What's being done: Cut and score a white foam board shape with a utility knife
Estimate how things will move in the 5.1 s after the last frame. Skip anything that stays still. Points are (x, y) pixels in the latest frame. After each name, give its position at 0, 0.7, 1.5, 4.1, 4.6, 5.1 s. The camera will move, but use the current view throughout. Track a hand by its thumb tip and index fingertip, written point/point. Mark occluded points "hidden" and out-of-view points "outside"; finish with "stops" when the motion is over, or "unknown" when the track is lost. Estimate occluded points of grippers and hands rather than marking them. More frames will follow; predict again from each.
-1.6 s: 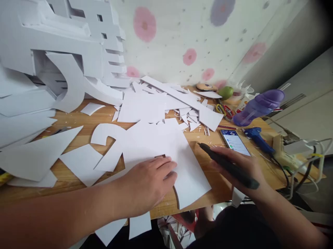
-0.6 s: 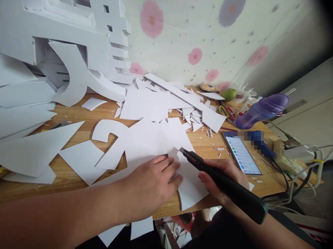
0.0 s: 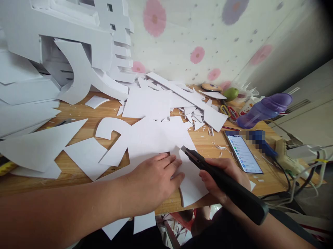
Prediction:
black utility knife: (220, 178) (217, 181) (232, 209) outside (227, 189) (215, 181)
large white foam board shape: (160, 142) (160, 142) (160, 142) (167, 139) (171, 137) (171, 137)
left hand: (171, 186)/(184, 174) (172, 184)/(185, 174) (172, 183)/(183, 175) (154, 153)/(164, 154) (159, 183)/(171, 161) (159, 183)/(172, 162)
right hand: (202, 171)/(205, 163) (200, 174)/(204, 166) (215, 198)/(212, 189) outside/(299, 227) (207, 180)/(204, 167) (203, 179)/(201, 166)

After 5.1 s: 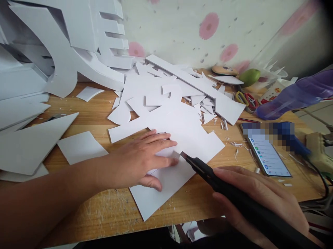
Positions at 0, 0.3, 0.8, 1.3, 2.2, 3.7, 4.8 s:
black utility knife: (237, 198) (239, 201) (271, 234) (258, 241) outside outside (297, 184)
large white foam board shape: (174, 131) (174, 131) (174, 131) (174, 131) (170, 126) (185, 106) (178, 92)
rectangular white foam offcut: hidden hidden hidden hidden hidden (239, 186) (236, 169)
left hand: (162, 187)/(176, 162) (161, 187)/(177, 162) (162, 188)/(176, 162) (163, 178)/(171, 153) (148, 162)/(155, 149) (165, 161)/(188, 153) (168, 151)/(186, 147)
right hand: (217, 190)/(216, 174) (215, 189)/(213, 173) (237, 211)/(229, 196) unknown

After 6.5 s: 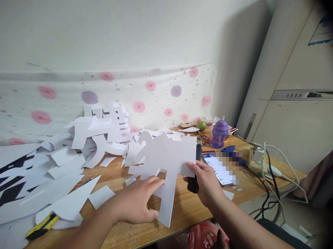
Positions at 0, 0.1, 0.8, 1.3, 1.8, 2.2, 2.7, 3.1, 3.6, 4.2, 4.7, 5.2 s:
black utility knife: (195, 173) (192, 172) (190, 181) (174, 171) (175, 169) (175, 170) (175, 169) (176, 166) (174, 168) (173, 169) (174, 167) (171, 172)
large white foam board shape: (166, 159) (165, 156) (159, 147) (161, 151) (163, 151) (162, 150) (158, 148) stops
left hand: (156, 207)/(166, 182) (164, 203)/(164, 179) (156, 178)/(151, 176) (158, 184)/(152, 182) (158, 184)/(152, 184) (158, 183)/(150, 183) (156, 181)/(148, 180) (157, 183)/(148, 181) (157, 185)/(148, 184) (154, 181)/(149, 180) (156, 185)/(148, 184) (154, 183)/(152, 181)
right hand: (187, 160)/(186, 166) (184, 159)/(183, 165) (186, 190)/(184, 187) (168, 178)/(167, 173) (170, 175)/(174, 173) (170, 177)/(173, 169) (173, 176)/(172, 173) (173, 173)/(175, 175) (171, 174)/(175, 178) (170, 176)/(169, 172) (171, 172)/(173, 172) (168, 179)/(166, 179)

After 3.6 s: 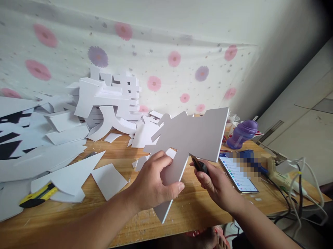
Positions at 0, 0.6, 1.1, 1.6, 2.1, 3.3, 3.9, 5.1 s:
black utility knife: (199, 165) (201, 167) (200, 164) (197, 169) (200, 166) (201, 165) (217, 176) (210, 190)
large white foam board shape: (185, 138) (185, 137) (187, 137) (187, 139) (188, 139) (190, 139) (182, 132) (181, 131)
left hand: (180, 183)/(169, 179) (178, 178)/(170, 174) (181, 183)/(169, 179) (180, 182)/(174, 176) (180, 183)/(176, 176) (186, 182)/(181, 172) (186, 177)/(176, 167) (189, 221)/(182, 152)
right hand: (197, 172)/(196, 176) (199, 176)/(192, 168) (199, 170)/(195, 168) (195, 179)/(187, 175) (198, 173)/(193, 168) (195, 169)/(194, 158) (207, 181)/(203, 172) (213, 202)/(200, 188)

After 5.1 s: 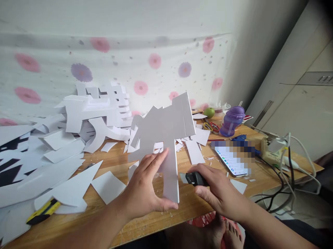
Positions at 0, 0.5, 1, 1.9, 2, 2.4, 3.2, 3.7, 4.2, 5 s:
black utility knife: (196, 179) (185, 171) (185, 170) (189, 159) (186, 169) (183, 190) (186, 168) (185, 168) (185, 178) (188, 159)
large white foam board shape: (164, 130) (162, 131) (165, 133) (170, 134) (166, 132) (162, 132) (166, 133) (165, 134) (165, 134) (170, 135)
left hand: (179, 211)/(167, 149) (173, 215)/(162, 151) (174, 222)/(165, 151) (176, 229)/(168, 155) (174, 224)/(165, 152) (174, 214)/(164, 148) (174, 224)/(165, 152) (174, 224)/(166, 153) (173, 223)/(165, 153) (172, 225)/(168, 157)
right hand: (195, 189)/(189, 179) (182, 181)/(181, 174) (182, 181)/(182, 173) (185, 169)/(185, 164) (183, 179)/(183, 171) (183, 207)/(179, 188) (182, 180)/(181, 173) (182, 177)/(181, 171) (184, 189)/(183, 180) (185, 169)/(185, 166)

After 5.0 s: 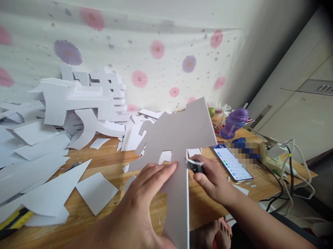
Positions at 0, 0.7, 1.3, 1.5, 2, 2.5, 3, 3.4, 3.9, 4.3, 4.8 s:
black utility knife: (195, 165) (195, 170) (197, 161) (196, 167) (197, 161) (196, 167) (203, 168) (207, 175) (204, 163) (196, 162) (194, 160)
left hand: (175, 247)/(174, 163) (168, 244)/(172, 164) (179, 241)/(173, 164) (182, 233)/(175, 160) (176, 245)/(175, 169) (176, 246)/(170, 160) (168, 239)/(173, 165) (165, 241)/(174, 167) (168, 242)/(173, 166) (160, 226)/(175, 167) (161, 227)/(171, 165)
right hand: (194, 178)/(189, 172) (194, 182)/(190, 173) (195, 170)/(192, 167) (195, 177)/(191, 170) (196, 169)/(192, 164) (195, 178)/(189, 170) (204, 164)/(188, 168) (207, 170)/(191, 181) (203, 172)/(189, 167) (192, 169)/(185, 159) (187, 166)/(188, 164)

